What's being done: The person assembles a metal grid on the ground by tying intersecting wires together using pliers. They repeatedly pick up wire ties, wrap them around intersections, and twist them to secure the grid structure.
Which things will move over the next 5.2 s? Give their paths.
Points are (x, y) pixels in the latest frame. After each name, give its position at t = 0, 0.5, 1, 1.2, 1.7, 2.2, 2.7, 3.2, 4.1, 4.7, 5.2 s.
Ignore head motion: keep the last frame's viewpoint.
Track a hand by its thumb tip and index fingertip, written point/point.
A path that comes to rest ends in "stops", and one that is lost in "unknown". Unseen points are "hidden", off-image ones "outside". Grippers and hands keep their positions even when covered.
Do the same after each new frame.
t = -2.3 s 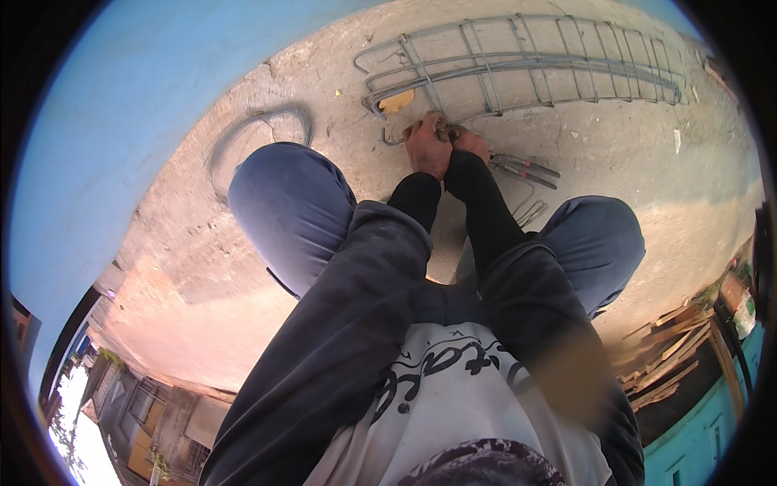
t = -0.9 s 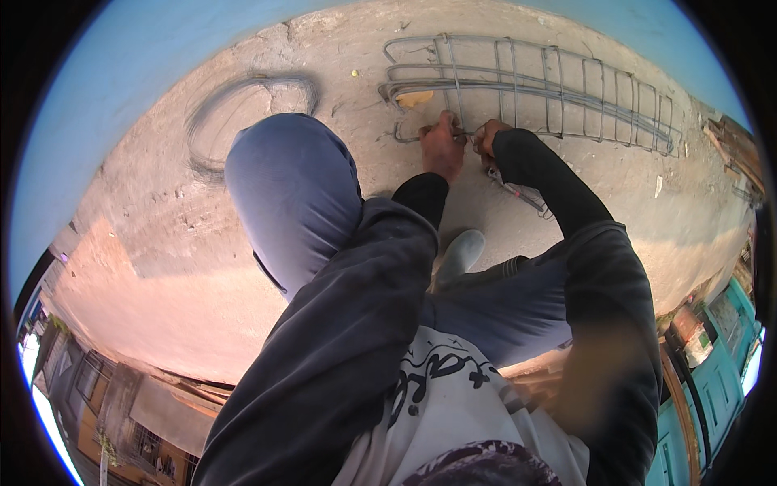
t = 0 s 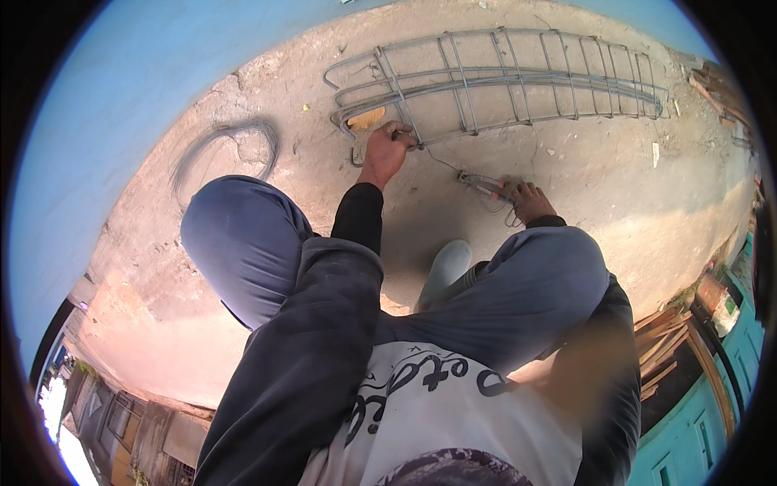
metal pliers with red and black handles: (488, 186) (514, 193) (473, 133) (458, 137) (452, 149) (460, 176) (451, 182) (437, 186) (451, 202) (456, 207) (454, 197)
thin tie wire with looped end: (498, 204) (498, 204) (498, 204) (498, 204) (483, 228) (437, 219) hidden hidden (487, 201) stops
left hand: (412, 139)/(411, 132) (423, 130)/(418, 131) (420, 127)/(419, 131) (424, 126)/(423, 131) (423, 123)/(419, 129) (423, 124)/(416, 129) (415, 120)/(409, 129) (406, 148)/(409, 164) (436, 151)/(438, 154) (436, 154)/(437, 161) (452, 152)/(454, 161)
right hand: (517, 208)/(510, 188) (523, 221)/(526, 199) (523, 148)/(493, 122) (503, 140)/(481, 126) (490, 160)/(475, 137) (473, 198)/(479, 181) (458, 202)/(466, 190) (472, 226)/(478, 221) (473, 249)/(475, 250) (462, 230)/(470, 229) (465, 230)/(458, 242)

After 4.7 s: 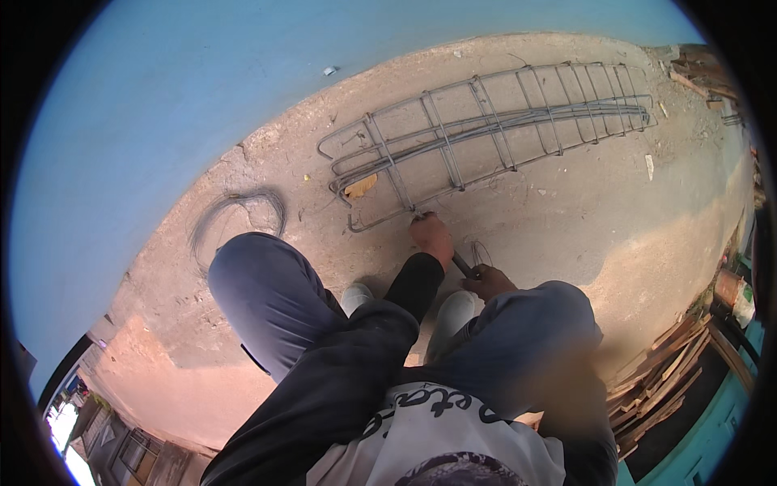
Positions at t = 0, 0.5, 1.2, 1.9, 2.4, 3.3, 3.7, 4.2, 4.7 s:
metal pliers with red and black handles: (456, 259) (452, 252) (454, 244) (455, 264) (452, 270) (460, 245) (463, 240) (470, 230) (474, 237)
thin tie wire with looped end: (480, 253) (480, 253) (480, 253) (480, 253) (479, 252) (479, 252) (483, 244) (510, 229) (581, 220)
left hand: (433, 210)/(435, 216) (445, 208)/(448, 216) (444, 209)/(445, 214) (438, 213)/(439, 221) (440, 211)/(435, 221) (459, 213)/(467, 199) (466, 219)/(473, 202) (467, 212)/(472, 203) (477, 220)/(474, 225)
right hand: (464, 281)/(473, 278) (466, 281)/(460, 293) (464, 269)/(468, 267) (460, 274)/(466, 291) (473, 257)/(451, 271) (467, 251)/(463, 247) (476, 247)/(472, 241) (503, 231)/(493, 235) (586, 179)/(575, 167)

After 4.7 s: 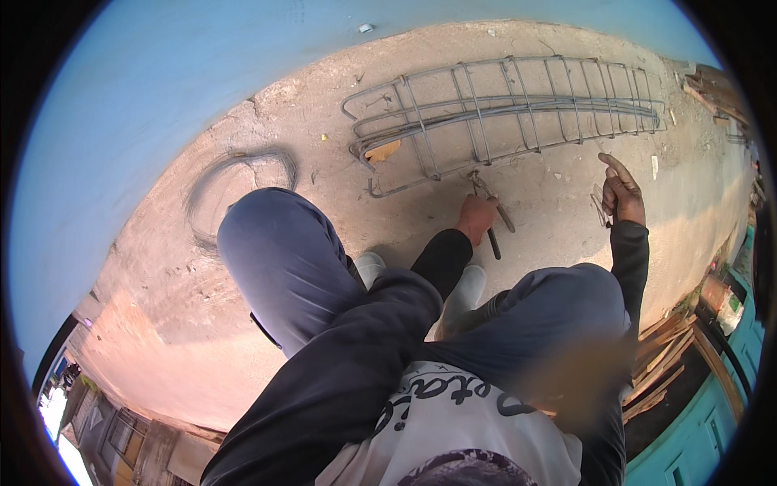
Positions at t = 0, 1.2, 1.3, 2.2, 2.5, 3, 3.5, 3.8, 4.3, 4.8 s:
thin tie wire with looped end: (601, 207) (525, 125) (520, 140) (483, 192) (480, 186) (492, 182) (504, 178) (503, 182) (496, 182) (493, 189)
left hand: (496, 195)/(491, 199) (451, 60)/(448, 65) (445, 60)/(441, 61) (479, 103)/(473, 94) (479, 104)/(478, 97) (493, 114)/(492, 109) (471, 130)/(472, 122) (465, 134)/(469, 123) (460, 118)/(456, 113) (454, 125)/(450, 125)
right hand: (609, 170)/(599, 157) (512, 104)/(507, 102) (511, 124)/(507, 123) (481, 129)/(482, 123) (479, 122)/(477, 123) (496, 123)/(495, 130) (481, 119)/(486, 122) (475, 118)/(486, 132) stops

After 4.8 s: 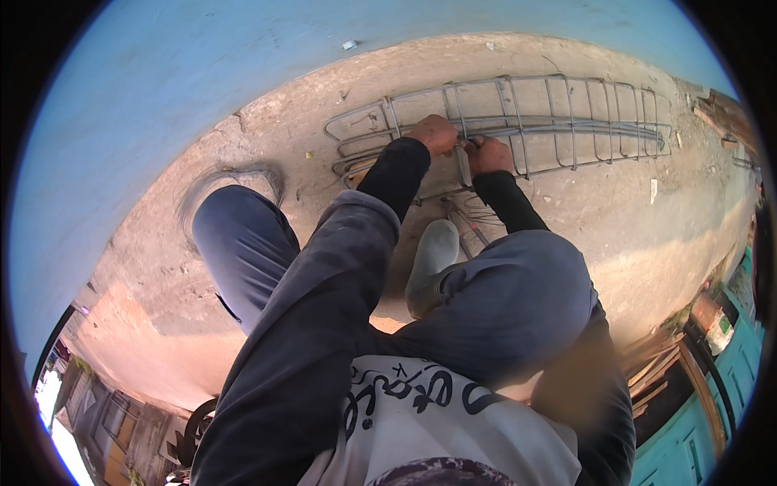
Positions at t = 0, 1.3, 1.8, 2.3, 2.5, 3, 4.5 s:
thin tie wire with looped end: (478, 211) (475, 212) (474, 210) (491, 210) (505, 203) (509, 164) (504, 145)
left hand: (445, 143)/(441, 142) (462, 137)/(465, 138) (460, 140)/(463, 136) (463, 149)/(475, 140) (462, 149)/(475, 140) (469, 147)/(458, 124) (434, 148)/(438, 86)
right hand: (463, 142)/(474, 147) (469, 144)/(476, 147) (463, 142)/(472, 146) (473, 145)/(474, 142) (484, 154)/(484, 155) (472, 124)/(476, 125) (468, 258)/(483, 225)

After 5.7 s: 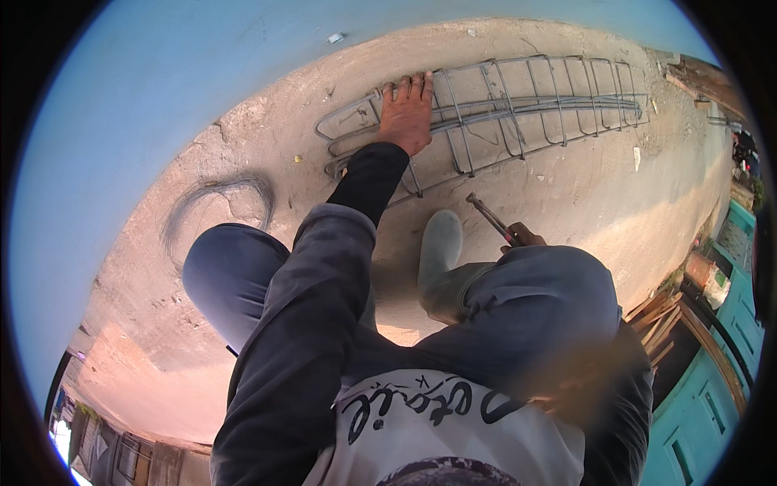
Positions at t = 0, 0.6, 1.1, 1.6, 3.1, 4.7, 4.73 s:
metal pliers with red and black handles: (495, 222) (498, 117) (490, 124) (499, 126) (524, 130) (495, 126) (491, 129)
left hand: (421, 130)/(422, 74) (422, 122)/(427, 72) (421, 119)/(426, 72) (421, 116)/(426, 72) (519, 129)/(518, 116) (462, 123)/(469, 110) (458, 117)/(464, 106)
right hand: (504, 245)/(505, 224) (543, 124)/(520, 111) (522, 127)/(519, 120) (523, 131)/(525, 121) (531, 136)/(538, 131) (508, 138)/(520, 135) (504, 135)/(517, 146)

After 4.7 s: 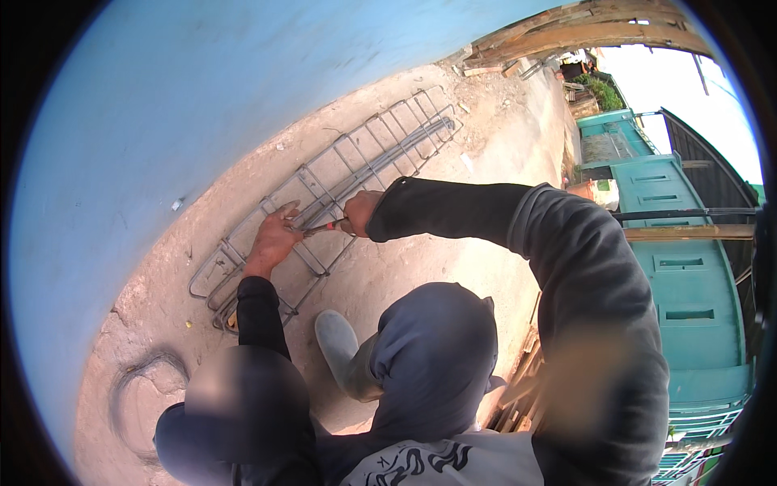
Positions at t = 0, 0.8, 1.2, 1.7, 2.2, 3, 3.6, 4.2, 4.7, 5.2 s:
metal pliers with red and black handles: (325, 226) (344, 231) (324, 241) (346, 271) (349, 246) (353, 176) stops
thin tie wire with looped end: (347, 241) (347, 241) (347, 241) (347, 241) (340, 239) (328, 237) (342, 277) (325, 294) (324, 226) (281, 202)
left hand: (298, 229)/(299, 215) (268, 218)/(267, 214) (282, 204)/(290, 217) (331, 261)/(330, 257) (304, 209)/(311, 215) (324, 223)/(327, 235) (285, 209)/(298, 213) (289, 213)/(292, 225) (261, 189)/(255, 190) (257, 179)/(258, 183)
right hand: (338, 225)/(354, 227) (348, 227)/(359, 233) (344, 255)/(335, 255) (376, 280)/(357, 272) (370, 267)/(349, 249) (333, 227)/(322, 211) (322, 233)/(320, 239) (306, 256)/(301, 260) (307, 219)/(299, 214) (274, 211)/(272, 209)

